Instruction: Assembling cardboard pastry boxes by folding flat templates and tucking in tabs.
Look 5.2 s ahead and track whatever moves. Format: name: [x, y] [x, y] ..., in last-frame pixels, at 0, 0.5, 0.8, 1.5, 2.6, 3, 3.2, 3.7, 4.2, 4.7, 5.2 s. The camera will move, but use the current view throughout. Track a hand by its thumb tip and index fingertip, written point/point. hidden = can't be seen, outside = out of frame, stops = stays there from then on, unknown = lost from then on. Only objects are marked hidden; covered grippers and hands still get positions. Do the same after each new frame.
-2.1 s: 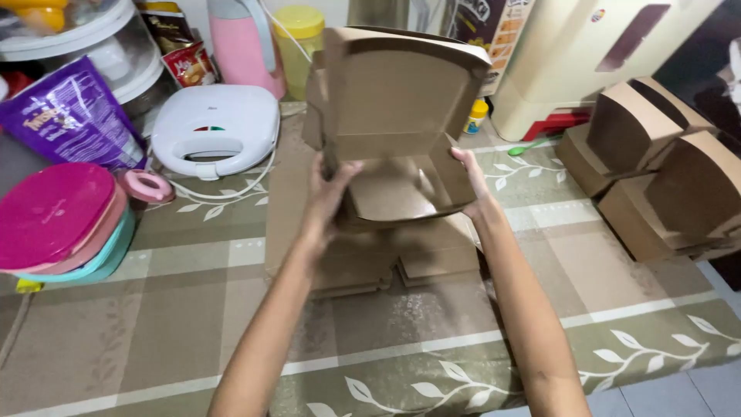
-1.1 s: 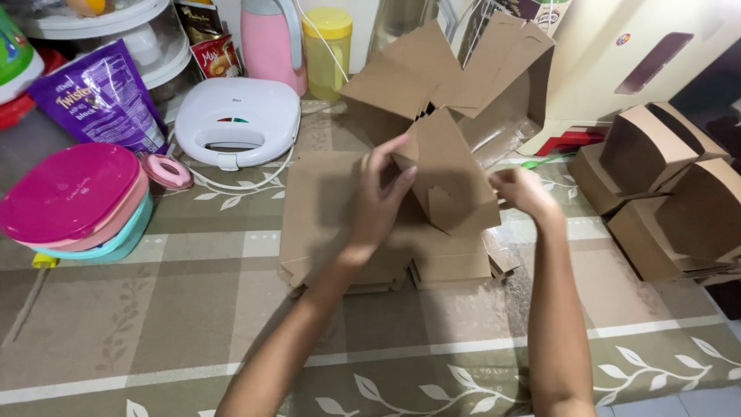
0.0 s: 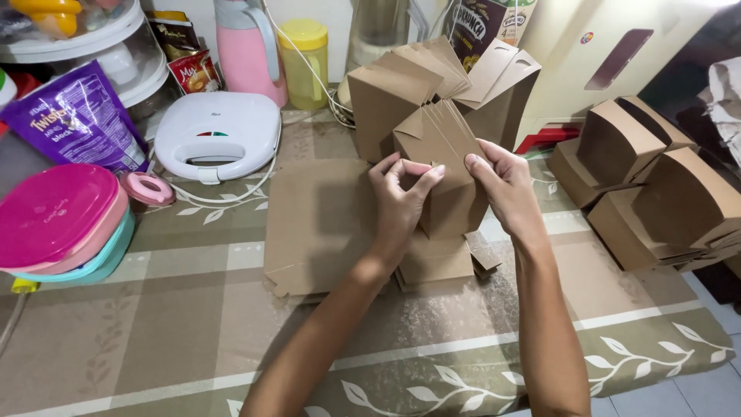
stack of nested brown cardboard boxes: [442, 125] [417, 125] [410, 128] [386, 145] [380, 156] [382, 155] [382, 156] [383, 158] [379, 157] [372, 159] [375, 152]
left hand: [442, 169]/[426, 174] [410, 188]/[407, 195] [394, 204]/[389, 205] [340, 191]/[312, 189] [370, 264]/[361, 226] [371, 264]/[363, 225] [368, 260]/[357, 233] [366, 260]/[355, 238] [362, 247]/[353, 244] [332, 244]/[328, 241] [347, 221]/[338, 234]
right hand: [464, 158]/[455, 137] [431, 187]/[422, 163] [422, 191]/[411, 165] [354, 216]/[361, 214] [377, 227]/[375, 236] [379, 227]/[376, 237] [379, 230]/[377, 240] [374, 230]/[378, 241] [363, 256]/[365, 203] [369, 271]/[368, 247] [390, 260]/[392, 246]

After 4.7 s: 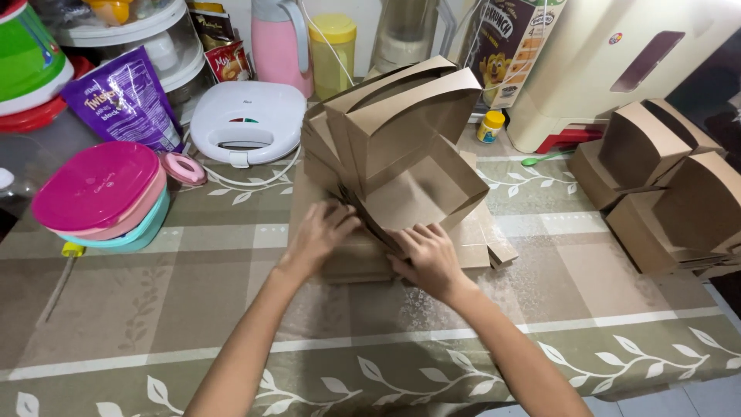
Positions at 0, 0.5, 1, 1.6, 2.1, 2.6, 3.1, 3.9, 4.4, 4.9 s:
stack of nested brown cardboard boxes: [396, 151] [399, 144] [403, 143] [410, 139] [412, 146] [420, 147] [545, 154] [568, 166] [565, 166] [555, 170]
left hand: [352, 231]/[349, 227] [369, 209]/[359, 221] [370, 211]/[361, 197] [385, 186]/[350, 173] [376, 165]/[345, 169] [370, 167]/[355, 165] [501, 168]/[472, 170] [484, 193]/[476, 176] [513, 222]/[502, 210] [317, 206]/[297, 186]
right hand: [387, 258]/[388, 235] [407, 250]/[409, 236] [390, 240]/[397, 206] [484, 173]/[472, 161] [456, 173]/[457, 173] [458, 190]/[458, 183] [596, 197]/[599, 184] [616, 213]/[614, 205] [620, 209]/[620, 203] [451, 193]/[449, 194]

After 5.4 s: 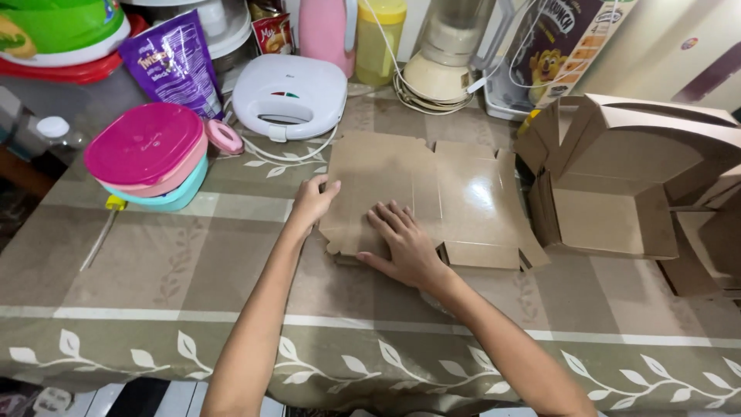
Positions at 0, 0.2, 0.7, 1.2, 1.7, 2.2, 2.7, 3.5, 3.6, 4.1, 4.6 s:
flat brown cardboard box template: [419, 199] [419, 199] [423, 198] [426, 199] [424, 194] [426, 196] [429, 194] [394, 189] [400, 179] [417, 167] [415, 169]
left hand: [339, 180]/[326, 176] [338, 173]/[328, 173] [325, 177]/[334, 164] [322, 182]/[326, 165] [336, 178]/[325, 163] [337, 180]/[331, 171] [326, 182]/[333, 174] [330, 168]/[333, 172] [349, 178]/[353, 186] [412, 224]/[407, 224] [414, 216]/[411, 207]
right hand: [358, 257]/[368, 213] [360, 253]/[370, 213] [370, 248]/[366, 237] [374, 241]/[371, 240] [363, 253]/[370, 247] [364, 255]/[367, 240] [382, 238]/[371, 233] [445, 245]/[431, 234] [470, 197]/[464, 204] [450, 236]/[449, 223] [439, 214]/[442, 205]

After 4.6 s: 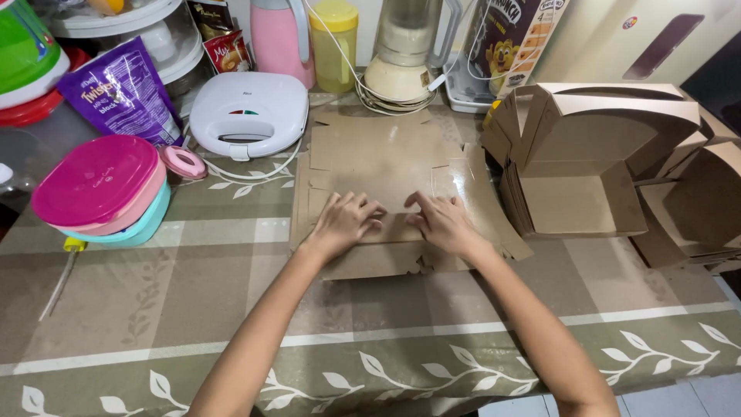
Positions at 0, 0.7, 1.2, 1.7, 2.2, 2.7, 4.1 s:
flat brown cardboard box template: [380, 174] [380, 179] [382, 181] [383, 184] [388, 213] [389, 187] [385, 189]
left hand: [382, 222]/[378, 213] [377, 238]/[375, 242] [352, 239]/[348, 240] [327, 267]/[322, 209] [321, 255]/[316, 257] [344, 187]/[310, 160] [346, 224]/[345, 227]
right hand: [406, 216]/[408, 207] [398, 241]/[411, 191] [437, 241]/[447, 190] [447, 240]/[450, 237] [454, 284]/[455, 254] [448, 181]/[464, 150] [433, 226]/[463, 177]

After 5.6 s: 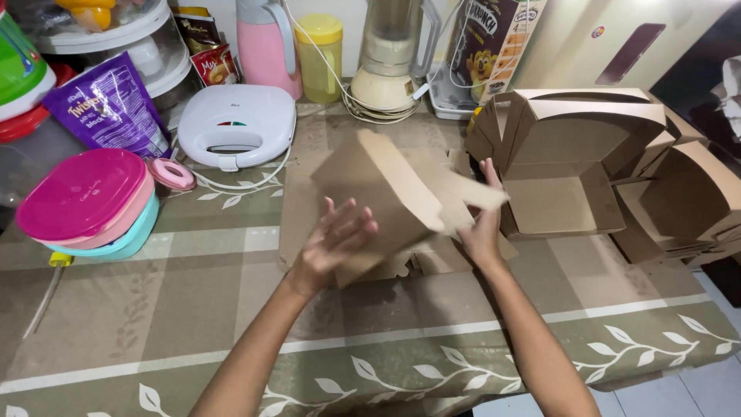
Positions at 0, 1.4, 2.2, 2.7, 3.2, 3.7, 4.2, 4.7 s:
flat brown cardboard box template: [394, 203] [366, 197] [367, 175] [368, 174] [366, 175] [368, 174] [373, 186] [380, 189]
left hand: [340, 218]/[360, 207] [346, 187]/[341, 171] [358, 253]/[356, 247] [352, 231]/[355, 224] [359, 241]/[357, 242] [334, 246]/[331, 248] [281, 257]/[308, 207] [322, 222]/[318, 224]
right hand: [449, 210]/[489, 163] [379, 257]/[384, 253] [402, 236]/[409, 235] [397, 230]/[387, 209] [396, 240]/[397, 195] [436, 234]/[437, 192] [446, 252]/[453, 250] [453, 226]/[458, 207]

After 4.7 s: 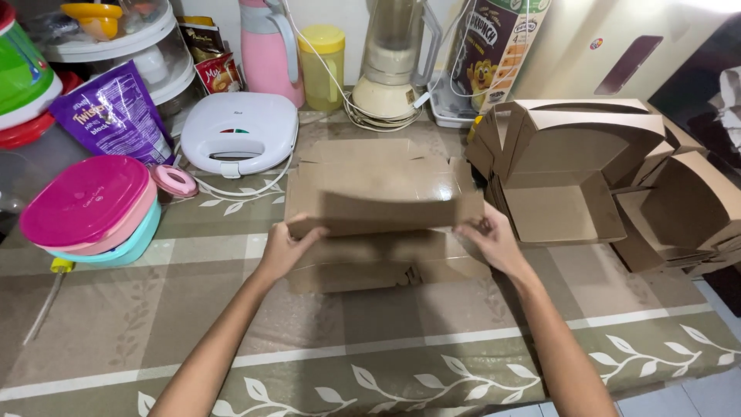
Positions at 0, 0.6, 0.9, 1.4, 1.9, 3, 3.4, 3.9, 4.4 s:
flat brown cardboard box template: [382, 197] [371, 186] [365, 188] [367, 188] [370, 192] [380, 191] stops
left hand: [324, 229]/[321, 232] [335, 198]/[295, 164] [363, 223]/[368, 220] [342, 225]/[350, 231] [303, 226]/[318, 223] [299, 181]/[300, 159] [344, 189]/[321, 164] [339, 188]/[317, 167] [336, 193]/[328, 186]
right hand: [455, 234]/[460, 215] [418, 195]/[446, 155] [392, 211]/[417, 157] [407, 220]/[432, 168] [419, 219]/[441, 187] [456, 184]/[480, 161] [452, 185]/[480, 160] [450, 187]/[446, 179] [450, 188]/[450, 187]

